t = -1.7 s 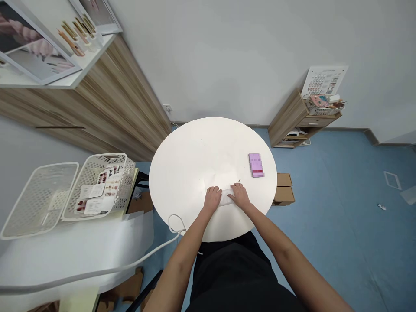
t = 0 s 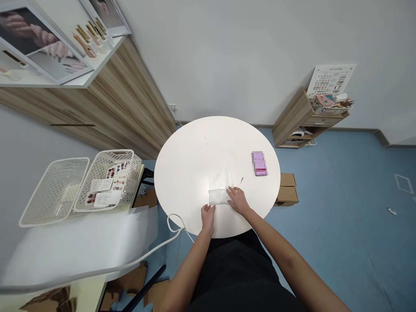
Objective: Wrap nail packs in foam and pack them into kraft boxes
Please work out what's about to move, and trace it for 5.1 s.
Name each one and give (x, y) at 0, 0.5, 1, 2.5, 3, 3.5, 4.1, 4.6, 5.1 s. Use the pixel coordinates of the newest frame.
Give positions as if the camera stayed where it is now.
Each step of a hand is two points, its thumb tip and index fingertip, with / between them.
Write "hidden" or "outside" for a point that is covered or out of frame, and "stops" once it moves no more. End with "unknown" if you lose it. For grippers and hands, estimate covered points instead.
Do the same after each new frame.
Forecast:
nail pack wrapped in white foam: (220, 196) (226, 184) (226, 185) (227, 179) stops
left hand: (212, 205)/(210, 202) (227, 198)/(228, 199) (227, 206)/(231, 197) (225, 178)/(223, 174) (205, 212)/(203, 204) outside outside outside outside
right hand: (229, 200)/(225, 190) (230, 198)/(226, 190) (228, 198)/(228, 188) (235, 195)/(228, 182) (223, 192)/(216, 184) (166, 249)/(155, 247) outside outside outside

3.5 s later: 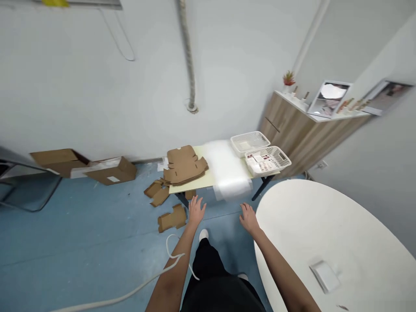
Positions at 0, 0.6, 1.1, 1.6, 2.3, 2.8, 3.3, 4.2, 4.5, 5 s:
folding kraft mailer box: (185, 163) (183, 166) (183, 164) (177, 155) (298, 187) (288, 227) (285, 226) (283, 227) stops
left hand: (204, 204)/(203, 199) (185, 183)/(183, 178) (181, 177)/(182, 179) (175, 164)/(178, 165) (276, 200)/(286, 201) (263, 225)/(269, 231) (269, 232)/(270, 236) (267, 234)/(266, 237) (268, 235)/(268, 237) (269, 238)/(289, 230)
right hand: (242, 215)/(239, 205) (196, 186)/(193, 180) (192, 175)/(190, 175) (192, 157)/(190, 161) (306, 214)/(301, 201) (277, 248)/(273, 241) unknown

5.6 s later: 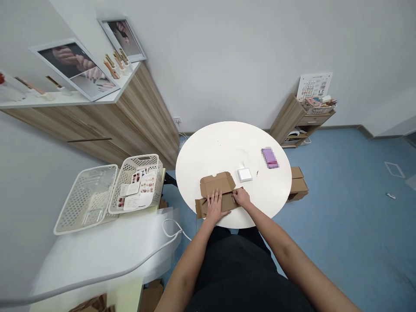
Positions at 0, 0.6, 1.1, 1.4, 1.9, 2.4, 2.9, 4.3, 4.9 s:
right hand: (234, 195)/(233, 197) (238, 202)/(241, 203) (235, 201)/(236, 203) (249, 192)/(247, 195) (232, 197)/(234, 203) (229, 200)/(235, 198) unknown

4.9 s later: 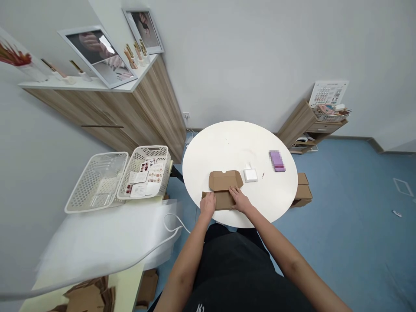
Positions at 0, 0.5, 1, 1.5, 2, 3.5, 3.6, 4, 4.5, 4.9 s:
nail pack wrapped in white foam: (250, 175) (250, 175) (250, 175) (250, 175) (250, 175) (231, 193) stops
folding kraft mailer box: (224, 192) (224, 192) (225, 191) (225, 191) (224, 189) (225, 185) stops
left hand: (214, 196)/(214, 196) (203, 196)/(206, 200) (217, 197)/(217, 200) (216, 197)/(212, 197) (218, 197)/(215, 191) (225, 204)/(218, 181) (225, 204)/(218, 181) (226, 203)/(221, 182) (210, 175)/(207, 175) (215, 174)/(208, 171)
right hand: (232, 210)/(227, 188) (231, 210)/(227, 188) (232, 210)/(227, 188) (232, 211)/(227, 188) (232, 209)/(226, 187) (229, 194)/(226, 190) (229, 195)/(225, 191) (229, 188)/(229, 186) (242, 168)/(239, 171) (235, 170)/(237, 171)

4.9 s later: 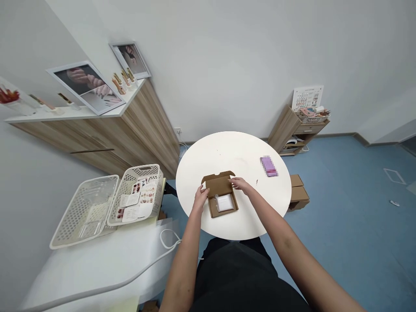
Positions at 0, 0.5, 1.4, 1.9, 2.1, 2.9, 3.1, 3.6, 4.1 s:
folding kraft mailer box: (221, 195) (225, 204) (226, 210) (225, 209) (225, 207) (224, 207) (224, 207) (226, 207) (259, 207)
left hand: (209, 188)/(202, 184) (213, 206)/(212, 199) (220, 224)/(214, 210) (212, 207)/(212, 205) (212, 204)/(212, 203) (211, 212)/(210, 203) (214, 211)/(209, 202) (216, 209)/(212, 204) (243, 210)/(236, 204)
right hand: (228, 181)/(230, 182) (237, 199)/(234, 194) (241, 220)/(235, 204) (236, 201)/(233, 200) (234, 201)/(232, 202) (236, 210)/(232, 198) (234, 206)/(234, 196) (235, 206)/(234, 200) (272, 202)/(268, 199)

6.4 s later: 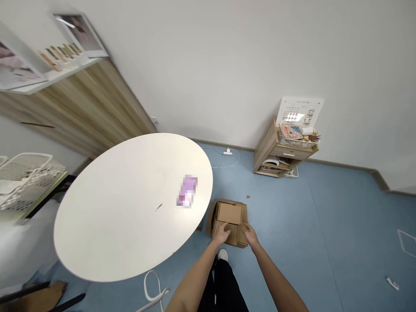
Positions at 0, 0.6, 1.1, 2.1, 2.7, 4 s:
folding kraft mailer box: (233, 233) (215, 256) hidden hidden hidden hidden
right hand: (240, 227)/(241, 223) (183, 232)/(185, 231) outside/(49, 307) outside outside outside/(0, 232)

